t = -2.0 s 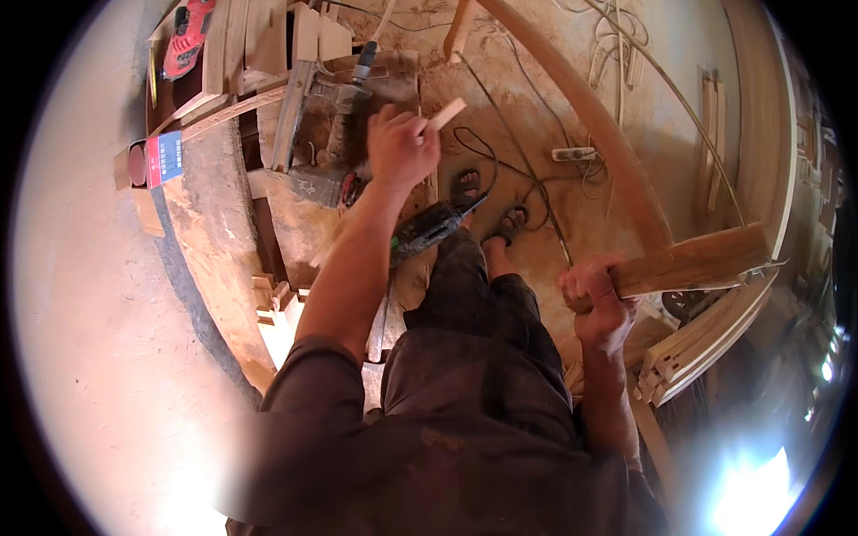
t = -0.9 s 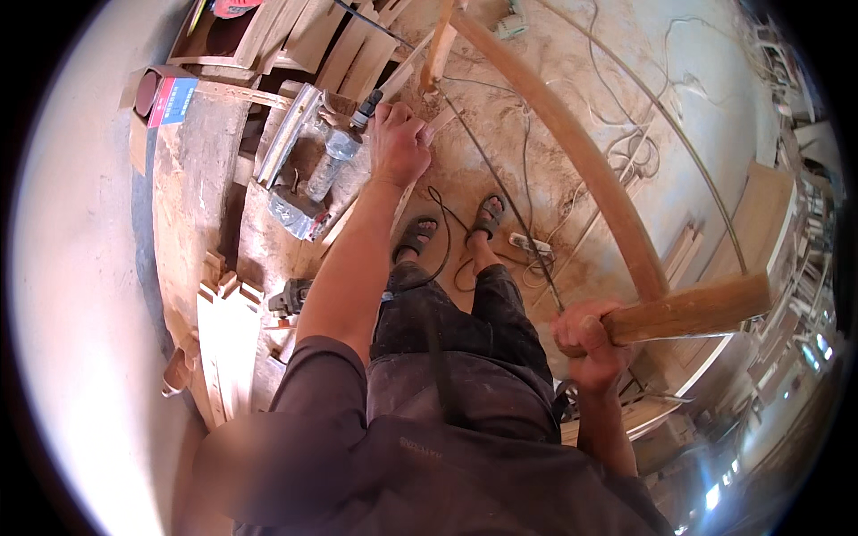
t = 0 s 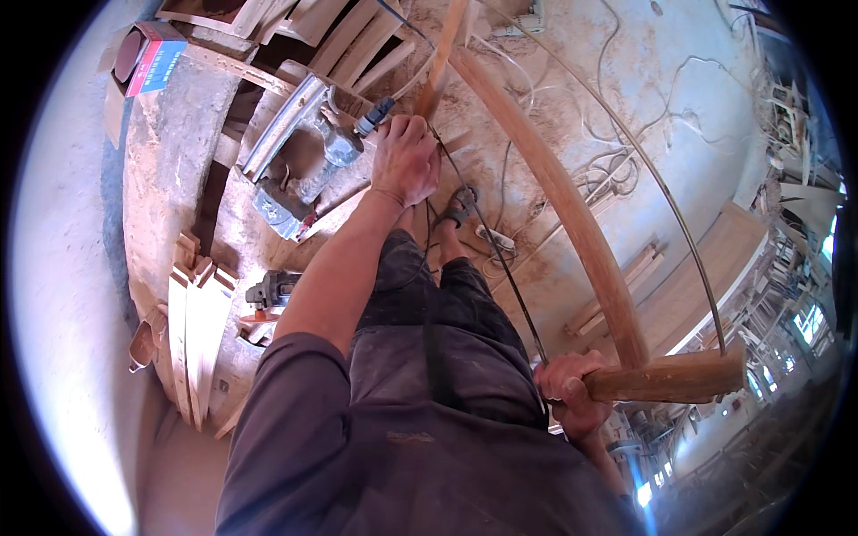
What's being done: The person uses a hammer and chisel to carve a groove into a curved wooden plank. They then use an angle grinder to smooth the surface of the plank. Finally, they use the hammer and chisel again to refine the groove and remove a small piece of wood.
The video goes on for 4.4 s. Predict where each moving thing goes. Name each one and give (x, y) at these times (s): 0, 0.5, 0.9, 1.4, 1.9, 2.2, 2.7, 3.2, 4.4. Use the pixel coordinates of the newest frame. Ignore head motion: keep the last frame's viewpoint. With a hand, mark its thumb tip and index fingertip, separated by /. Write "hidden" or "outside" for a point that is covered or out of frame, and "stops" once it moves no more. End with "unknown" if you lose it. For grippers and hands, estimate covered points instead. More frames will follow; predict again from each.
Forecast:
wooden frame saw: (556, 185) (546, 158) (529, 134) (529, 136) (544, 160) (523, 134) (519, 138) (477, 115) (419, 50)
left hand: (433, 154)/(429, 150) (435, 156)/(432, 152) (432, 152)/(431, 147) (430, 151)/(427, 147) (428, 160)/(427, 147) (432, 155)/(430, 145) (428, 151)/(426, 142) (430, 149)/(426, 142) (437, 178)/(414, 166)
right hand: (562, 384)/(568, 381) (548, 317)/(552, 321) (514, 229)/(523, 242) (519, 249)/(532, 261) (544, 306)/(555, 319) (504, 222)/(516, 232) (506, 222)/(514, 238) (470, 176)/(477, 189) (472, 134)/(448, 131)

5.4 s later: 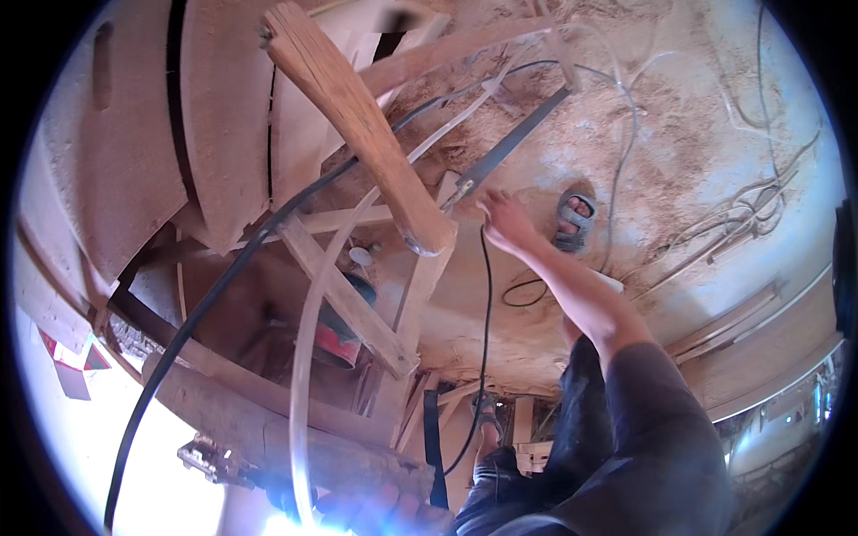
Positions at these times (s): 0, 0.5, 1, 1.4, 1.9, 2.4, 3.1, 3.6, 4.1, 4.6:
small wooden peg: hidden (492, 175) (589, 448) (401, 460) (350, 453) (320, 422) (323, 421) (321, 420) hidden hidden
flat wooden glue stick: hidden hidden hidden (231, 418) (231, 418) (227, 406) (228, 413) (230, 419) (331, 451) (328, 460)
left hand: (443, 490)/(408, 463) (448, 500)/(415, 479) (446, 466)/(406, 456) (392, 520)/(383, 517) (357, 458)/(349, 450) (324, 421)/(318, 420) (325, 421)/(322, 418) (325, 421)/(320, 419) (315, 420)/(308, 416) (314, 420)/(309, 414)
right hand: (488, 216)/(480, 202) (504, 199)/(498, 185) (600, 460)/(609, 451) (381, 509)/(378, 502) (300, 472)/(295, 468) (231, 402)/(225, 395) (229, 409)/(230, 404) (229, 430)/(225, 401) (335, 452)/(336, 443) (337, 466)/(333, 462)

